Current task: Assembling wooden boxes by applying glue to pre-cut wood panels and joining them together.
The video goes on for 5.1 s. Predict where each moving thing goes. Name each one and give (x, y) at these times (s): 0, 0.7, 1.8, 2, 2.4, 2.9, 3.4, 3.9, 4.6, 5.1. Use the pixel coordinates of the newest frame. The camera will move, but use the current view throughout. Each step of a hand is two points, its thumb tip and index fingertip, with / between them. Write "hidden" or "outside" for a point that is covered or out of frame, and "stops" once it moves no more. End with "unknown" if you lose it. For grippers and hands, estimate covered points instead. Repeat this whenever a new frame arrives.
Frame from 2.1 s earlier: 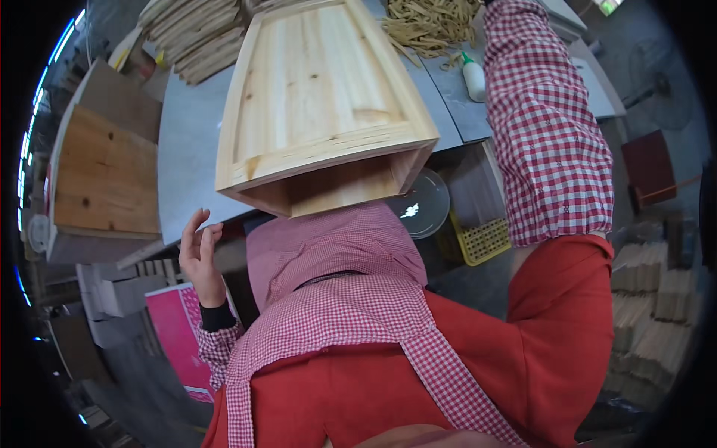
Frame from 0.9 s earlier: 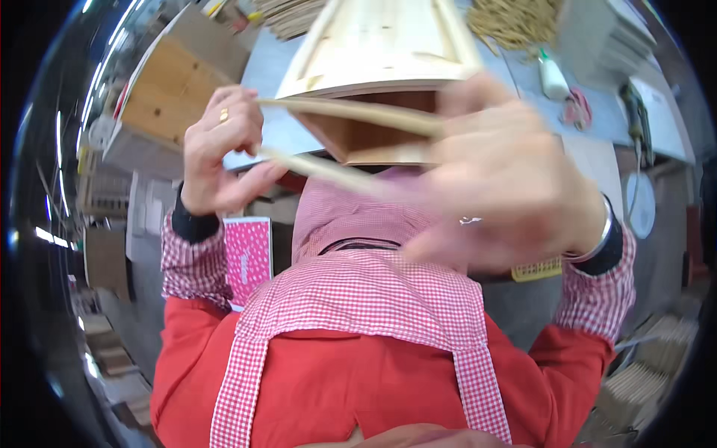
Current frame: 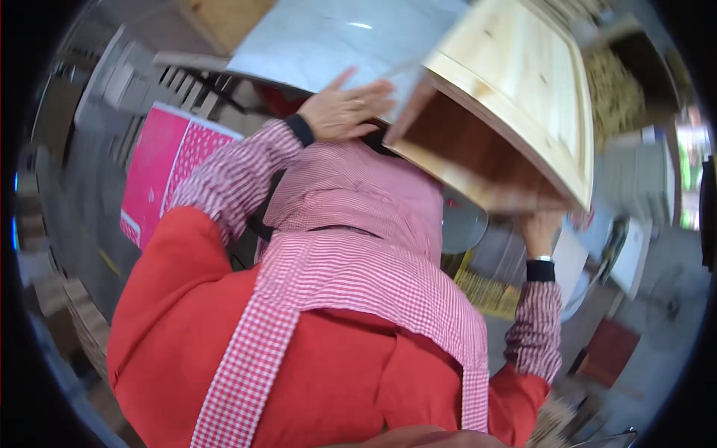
tapered wooden box: (499, 112) (499, 112) (499, 112) (508, 66) (518, 92) (498, 96) (502, 91) (514, 104) stops
tan rubber band: (409, 67) (490, 69) (501, 97) (475, 91) (524, 65) stops
tan rubber band: hidden hidden hidden hidden hidden hidden (609, 104) (691, 130) (462, 180) (446, 176)
left hand: (371, 128)/(391, 103) (621, 221)/(627, 199) (456, 143)/(482, 104) (436, 132)/(459, 81) (412, 116)/(439, 76) (375, 101)/(399, 68) (380, 101)/(392, 59) (548, 63)/outside (352, 136)/(358, 124) (350, 138)/(374, 126)
right hand: (519, 208)/(524, 202) (590, 193)/(594, 186) (547, 102)/(548, 79) (501, 77)/(494, 59) (538, 24)/(545, 30) (556, 128)/(559, 134) (609, 98)/(610, 102) (584, 102)/(598, 96) (536, 223)/(538, 231) (511, 212)/(514, 210)

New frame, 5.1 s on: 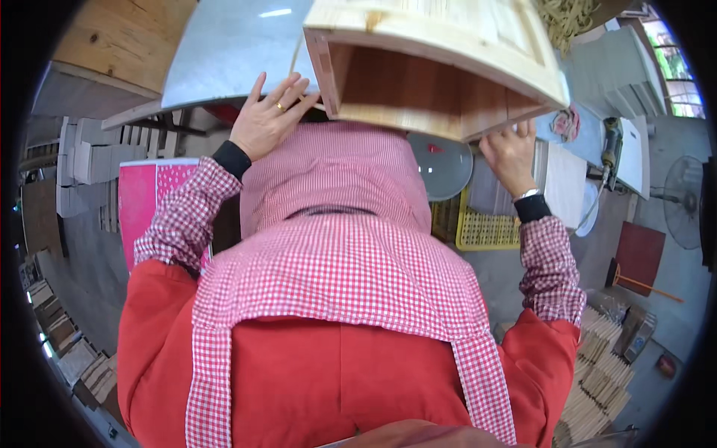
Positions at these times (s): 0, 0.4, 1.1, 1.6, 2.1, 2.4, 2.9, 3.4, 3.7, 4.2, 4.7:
tapered wooden box: (431, 56) (431, 56) outside outside outside outside hidden outside outside outside outside
tan rubber band: (392, 127) outside outside outside outside (351, 72) (376, 48) (333, 68) (333, 68) (333, 68) hidden
left hand: (295, 123)/(313, 103) outside outside outside outside unknown
right hand: (488, 142)/(490, 140) (558, 36)/(547, 33) outside (457, 19)/(470, 13) (433, 14)/outside (422, 15)/(418, 30) (466, 2)/(454, 13) unknown

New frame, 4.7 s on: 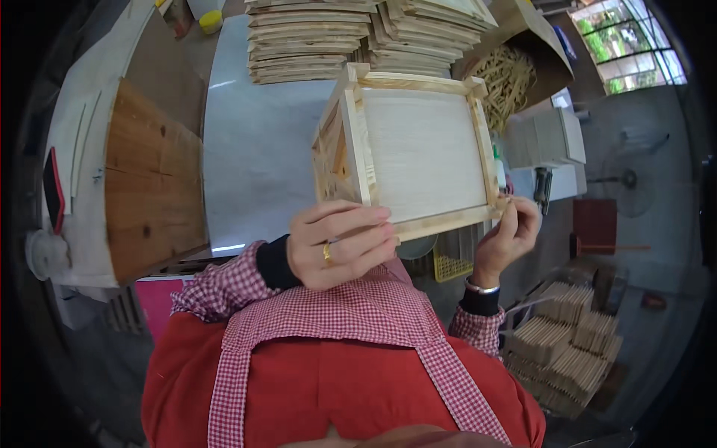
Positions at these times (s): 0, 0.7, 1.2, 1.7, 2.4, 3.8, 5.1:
tapered wooden box: (403, 151) (418, 153) (417, 140) (429, 162) (397, 139) (381, 158) (485, 147)
tan rubber band: hidden hidden hidden hidden hidden (467, 102) (595, 109)
left hand: (384, 251)/(389, 247) (319, 77)/(332, 69) (334, 195)/(343, 182) (375, 57)/(387, 68) (306, 63)/(328, 75) (320, 52)/(337, 68) (522, 83)/(491, 106)
right hand: (516, 206)/(514, 204) (493, 198)/(497, 196) (475, 72)/(471, 80) (492, 98)/(485, 109) (512, 112)/(500, 112) (445, 119)/(446, 117) (513, 128)/(529, 122)

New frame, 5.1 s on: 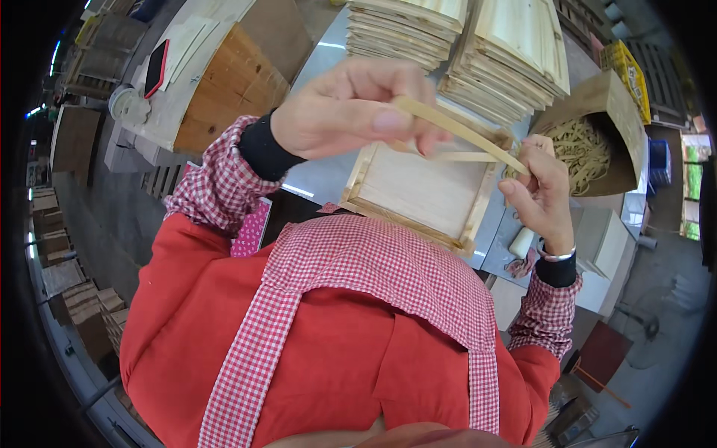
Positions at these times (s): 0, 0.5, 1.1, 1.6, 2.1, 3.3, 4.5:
tapered wooden box: (426, 179) (426, 179) (426, 179) (423, 181) (414, 178) (404, 170) (387, 159)
tan rubber band: (459, 137) (444, 106) (405, 209) (407, 220) (392, 220) stops
left hand: (411, 108)/(391, 123) (363, 99)/(346, 87) (339, 195)/(333, 175) (342, 182)/(356, 161) (403, 46)/(417, 74) (376, 92)/(387, 74) (362, 107)/(378, 114)
right hand: (499, 178)/(524, 181) (526, 164)/(539, 175) (467, 254)/(485, 252) (473, 236)/(487, 231) (459, 237)/(446, 220) (476, 175)/(483, 158) (435, 187)/(443, 176)

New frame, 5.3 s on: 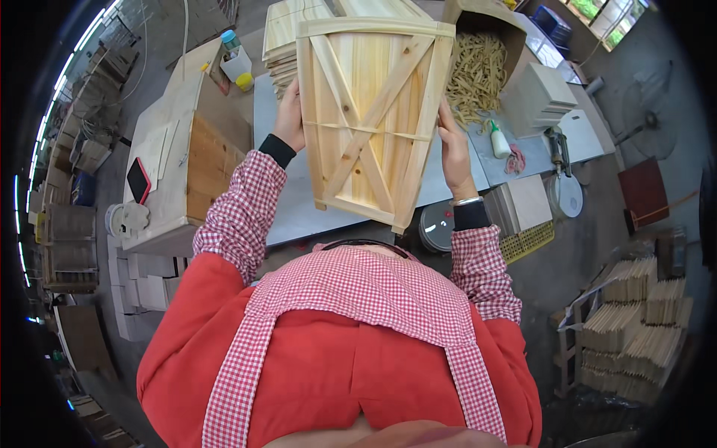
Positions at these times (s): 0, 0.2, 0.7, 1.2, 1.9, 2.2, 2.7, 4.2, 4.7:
tapered wooden box: (370, 123) (363, 121) (348, 123) (337, 116) (337, 116) (337, 116) (341, 121) (336, 126) (344, 116)
tan rubber band: (375, 27) (375, 27) (375, 27) (413, 121) (413, 122) (290, 158) (299, 130) (287, 137) (283, 126)
left hand: (294, 78)/(325, 78) (280, 84)/(313, 80) (264, 133)/(286, 125) (393, 168)/(405, 118) (401, 166)/(411, 124) (377, 142)/(380, 112) (295, 117)/(302, 124) (276, 126)/(293, 113) (264, 122)/(278, 114)
right hand: (443, 129)/(437, 100) (443, 124)/(432, 97) (432, 139)/(412, 138) (404, 127)/(399, 135) (417, 146)/(412, 150) (419, 134)/(419, 130) (312, 159)/(281, 149) (318, 156)/(285, 146) (312, 161)/(288, 148)

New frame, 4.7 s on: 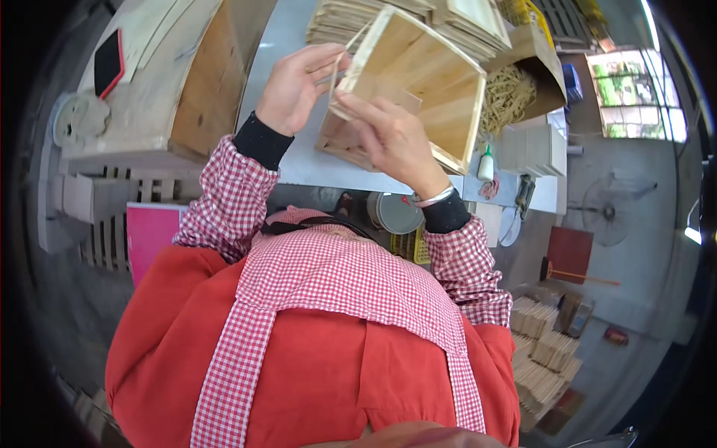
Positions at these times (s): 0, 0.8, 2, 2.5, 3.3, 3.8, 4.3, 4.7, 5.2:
tapered wooden box: (406, 92) (374, 94) (146, 323) (113, 256) (111, 248) (128, 249) stops
left hand: (324, 52)/(341, 50) (337, 66)/(334, 66) (171, 346)/(165, 338) (131, 290)/(128, 284) (119, 287)/(118, 282) (151, 310)/(156, 306) (252, 246)/(248, 246) (335, 159)/(339, 149) (441, 22)/(430, 10)
right hand: (362, 127)/(345, 100) (468, 65)/(454, 70) (255, 213)/(255, 211) (294, 198)/(298, 204) (354, 213)/(355, 219) (360, 256)/(365, 256) (327, 251)/(327, 251) (349, 238)/(347, 237) (460, 142)/(460, 136)

